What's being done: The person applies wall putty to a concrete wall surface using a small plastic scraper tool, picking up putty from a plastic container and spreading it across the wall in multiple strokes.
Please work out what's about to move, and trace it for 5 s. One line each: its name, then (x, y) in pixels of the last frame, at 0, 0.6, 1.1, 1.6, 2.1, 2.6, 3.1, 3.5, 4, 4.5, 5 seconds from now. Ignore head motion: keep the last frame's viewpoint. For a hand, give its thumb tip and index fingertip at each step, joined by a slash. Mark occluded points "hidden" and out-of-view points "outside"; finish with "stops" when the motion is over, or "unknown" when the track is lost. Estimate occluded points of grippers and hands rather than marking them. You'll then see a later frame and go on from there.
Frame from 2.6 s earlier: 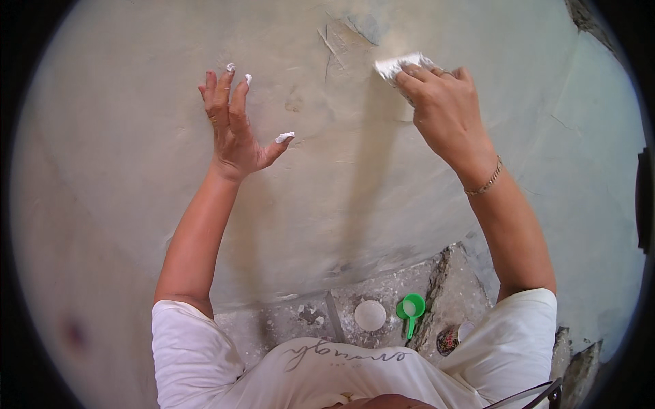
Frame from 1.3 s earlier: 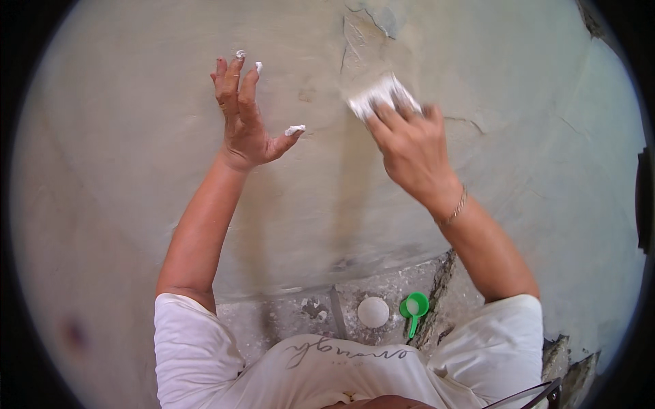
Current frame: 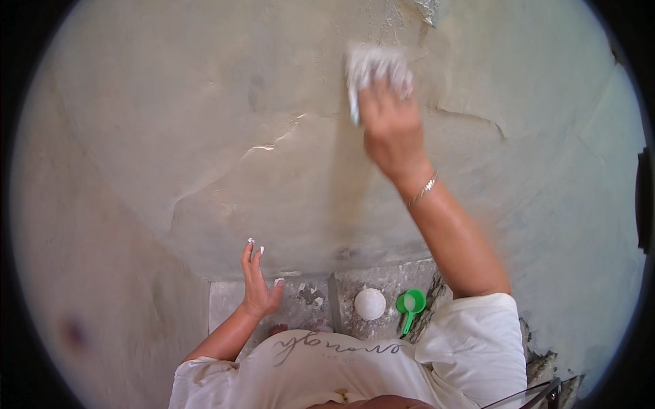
flat rectangular putty scraper: (377, 78) (384, 76) (337, 66) (317, 47) outside (367, 67) outside (286, 92) outside outside (275, 39)
left hand: (284, 280)/(260, 250) (278, 290)/(261, 264) (275, 293)/(260, 272) (268, 293)/(256, 274) (263, 293)/(251, 276) (251, 291)/(240, 274) (244, 291)/(231, 273) (247, 292)/(235, 273) (246, 291)/(233, 273) (244, 285)/(234, 268) (244, 283)/(235, 267)
right hand: (374, 105)/(369, 80) (397, 92)/(386, 79) (351, 88)/(341, 86) (321, 74)/(309, 53) (440, 20)/outside (374, 77)/(379, 60) (454, 1)/outside (325, 79)/(317, 80) outside outside (301, 26)/(286, 23)

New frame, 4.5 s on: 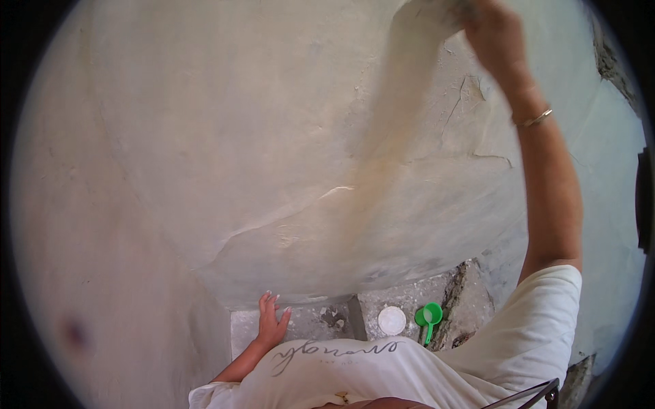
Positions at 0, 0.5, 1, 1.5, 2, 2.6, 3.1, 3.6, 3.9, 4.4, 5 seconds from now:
flat rectangular putty scraper: (442, 14) (367, 96) (423, 142) (446, 120) (467, 99) (485, 101) (461, 161) (511, 146) (433, 169) (331, 223) (351, 190)
left hand: (289, 312)/(276, 297) (288, 310)/(276, 296) (279, 315)/(267, 300) (311, 313)/(299, 299) (305, 314)/(292, 301) (310, 312)/(297, 300) (306, 314)/(293, 301) (314, 319)/(300, 306) (322, 317)/(307, 303) (304, 320)/(289, 308) (292, 325)/(276, 312)
right hand: (451, 21)/(449, 16) (390, 89)/(379, 85) (441, 141)/(435, 135) (523, 48)/(522, 39) (478, 97)/(481, 89) (496, 101)/(496, 86) (473, 160)/(478, 155) (515, 153)/(519, 148) (454, 164)/(455, 162) (348, 227)/(345, 226) (376, 190)/(376, 187)

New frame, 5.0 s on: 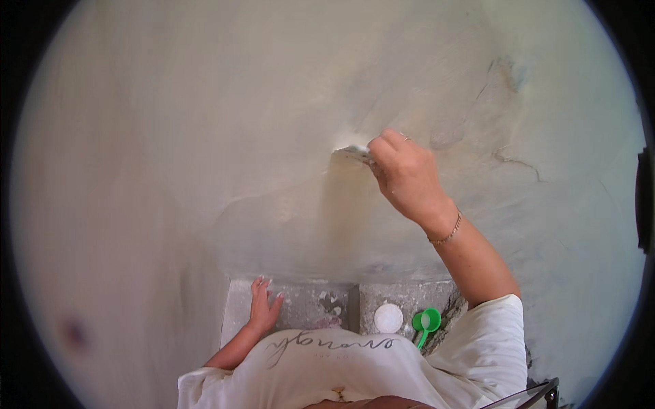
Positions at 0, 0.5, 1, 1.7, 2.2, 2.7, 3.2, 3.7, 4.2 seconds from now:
flat rectangular putty scraper: (356, 154) (557, 51) (452, 115) (411, 66) outside outside (306, 82) outside hidden
right hand: (383, 159)/(384, 155) (570, 53)/(572, 43) (444, 144)/(442, 135) (414, 100)/(406, 96) outside outside (329, 95)/(317, 86) outside unknown

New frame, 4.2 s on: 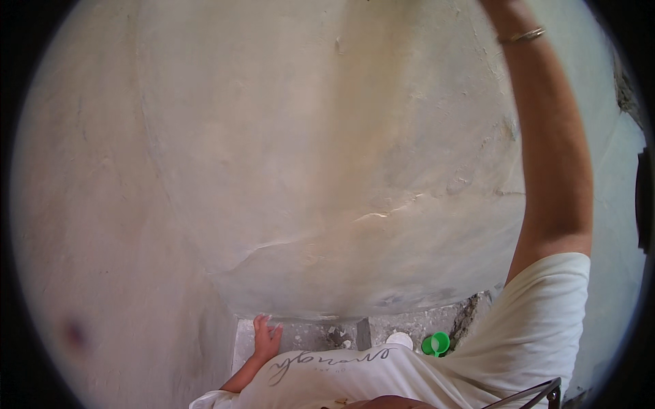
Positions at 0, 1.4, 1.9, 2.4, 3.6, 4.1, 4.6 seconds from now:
flat rectangular putty scraper: hidden (381, 236) (508, 82) (377, 181) (507, 127) (515, 160) (501, 181)
left hand: (280, 328)/(268, 316) (292, 332)/(281, 319) (291, 330)/(280, 318) (286, 335)/(275, 323) (299, 330)/(288, 317) (310, 331)/(300, 318) (314, 337)/(302, 325)

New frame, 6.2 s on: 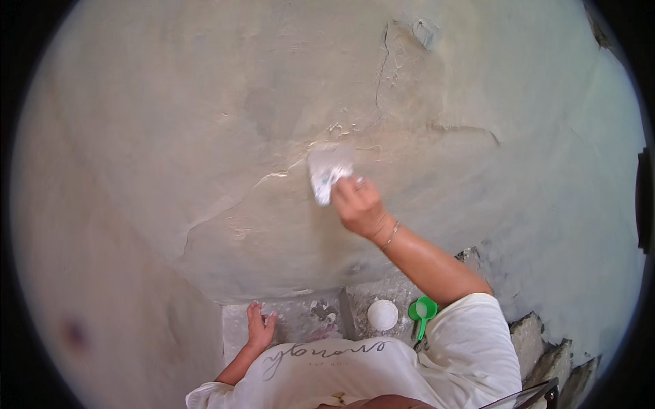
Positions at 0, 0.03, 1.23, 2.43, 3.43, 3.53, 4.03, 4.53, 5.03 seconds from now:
flat rectangular putty scraper: (330, 171) (322, 187) (368, 152) (380, 62) (311, 184) (350, 159) (243, 183) (379, 302) (423, 204)
left hand: (274, 316)/(261, 304) (273, 317)/(260, 305) (262, 310)/(253, 297) (253, 306)/(245, 296) (257, 303)/(250, 292) (252, 305)/(244, 294) (254, 303)/(247, 292) (254, 308)/(248, 298) (276, 297)/(270, 285)
right hand: (343, 204)/(341, 196) (337, 217)/(333, 210) (359, 183)/(362, 167) (372, 92)/(373, 82) (322, 209)/(318, 191) (353, 181)/(353, 163) (257, 214)/(250, 192) (377, 313)/(381, 310) (418, 221)/(426, 205)

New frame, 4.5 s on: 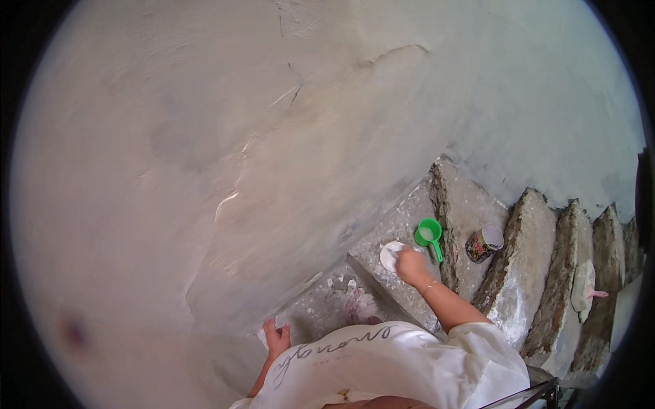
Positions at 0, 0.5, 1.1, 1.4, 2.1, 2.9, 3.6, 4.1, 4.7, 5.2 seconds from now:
flat rectangular putty scraper: (394, 254) (400, 148) (263, 233) (354, 232) (452, 271) hidden hidden (486, 290) (476, 296) (453, 311)
left hand: (287, 324)/(276, 319) (300, 304)/(288, 296) (281, 329)/(268, 324) (285, 324)/(273, 317) (366, 279)/(371, 248) (523, 254)/(534, 235) (538, 250)/(546, 227) (403, 281)/(408, 259) (372, 302)/(370, 285) (352, 304)/(351, 288)
right hand: (398, 264)/(400, 260) (403, 167)/(405, 148) (291, 246)/(281, 239) (365, 244)/(361, 236) (453, 281)/(457, 280) (488, 289)/(490, 289) (484, 281)/(486, 280) (484, 294)/(487, 294) (474, 301)/(478, 301) (450, 315)/(453, 316)

